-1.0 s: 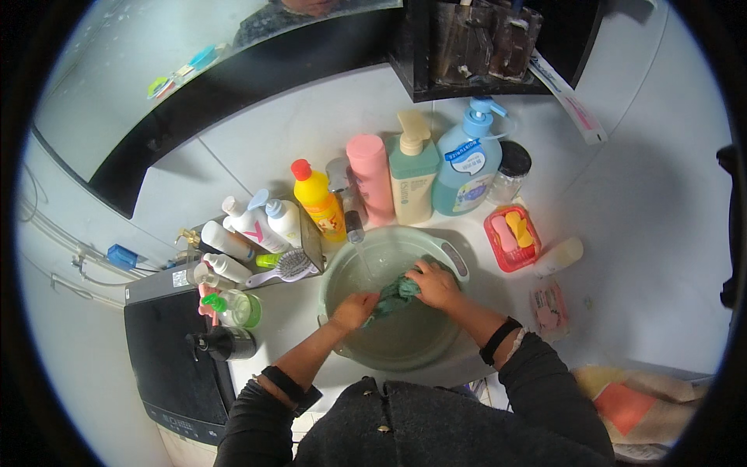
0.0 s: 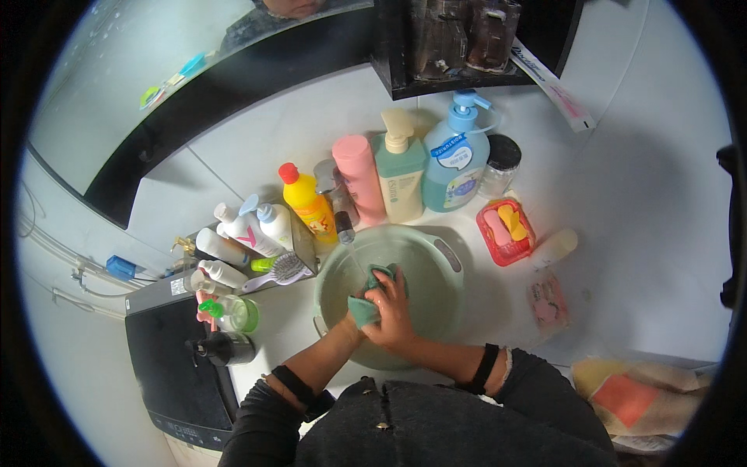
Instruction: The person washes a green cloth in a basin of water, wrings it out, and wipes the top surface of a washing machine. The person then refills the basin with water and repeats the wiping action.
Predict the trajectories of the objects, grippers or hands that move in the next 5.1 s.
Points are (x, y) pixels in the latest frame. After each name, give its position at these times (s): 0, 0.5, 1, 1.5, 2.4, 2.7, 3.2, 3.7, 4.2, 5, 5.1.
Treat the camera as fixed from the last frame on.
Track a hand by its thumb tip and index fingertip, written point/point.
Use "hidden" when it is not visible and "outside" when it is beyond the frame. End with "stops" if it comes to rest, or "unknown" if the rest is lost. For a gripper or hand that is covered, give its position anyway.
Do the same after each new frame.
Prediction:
green cloth: (371, 297) (386, 299) (387, 303) (375, 294) (390, 311) (400, 294) (379, 295) (375, 277) (382, 273) (382, 288) (377, 294)
left hand: (365, 280)/(385, 280) (366, 316)/(367, 297) (370, 306)/(372, 296) (365, 292)/(388, 295) (371, 302)/(368, 284) (373, 319)/(370, 308) (370, 305)/(375, 281) (396, 311)/(342, 246) (384, 297)/(398, 281) (368, 276)/(377, 264) (369, 279)/(375, 272)
right hand: (365, 317)/(369, 298) (416, 292)/(403, 271) (408, 297)/(409, 285) (358, 305)/(369, 298) (410, 315)/(401, 299) (368, 232)/(355, 211) (397, 295)/(376, 272) (378, 264)/(372, 251) (404, 268)/(389, 275) (372, 309)/(379, 301) (367, 315)/(373, 305)

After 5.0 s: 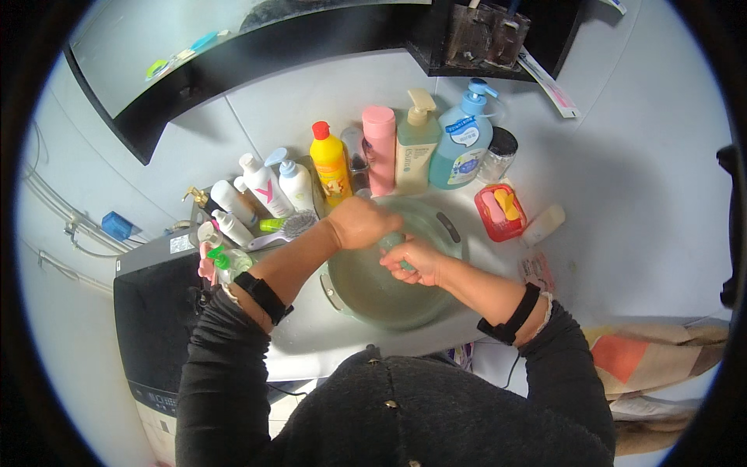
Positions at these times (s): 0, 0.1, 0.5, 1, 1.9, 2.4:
green cloth: (392, 245) (388, 250) (374, 262) (321, 272) (352, 275) (428, 365)
pale green plastic basin: (394, 265) (394, 265) (394, 265) (394, 263) (435, 293) (473, 416)
left hand: (378, 235)/(389, 224) (380, 237)/(387, 229) (382, 248)/(380, 243) (331, 291)/(325, 269) (354, 306)/(357, 297) (406, 387)/(413, 377)
right hand: (383, 263)/(389, 256) (378, 267)/(384, 259) (367, 279)/(368, 273) (447, 272)/(456, 260) (489, 330)/(489, 321) (465, 461)/(470, 450)

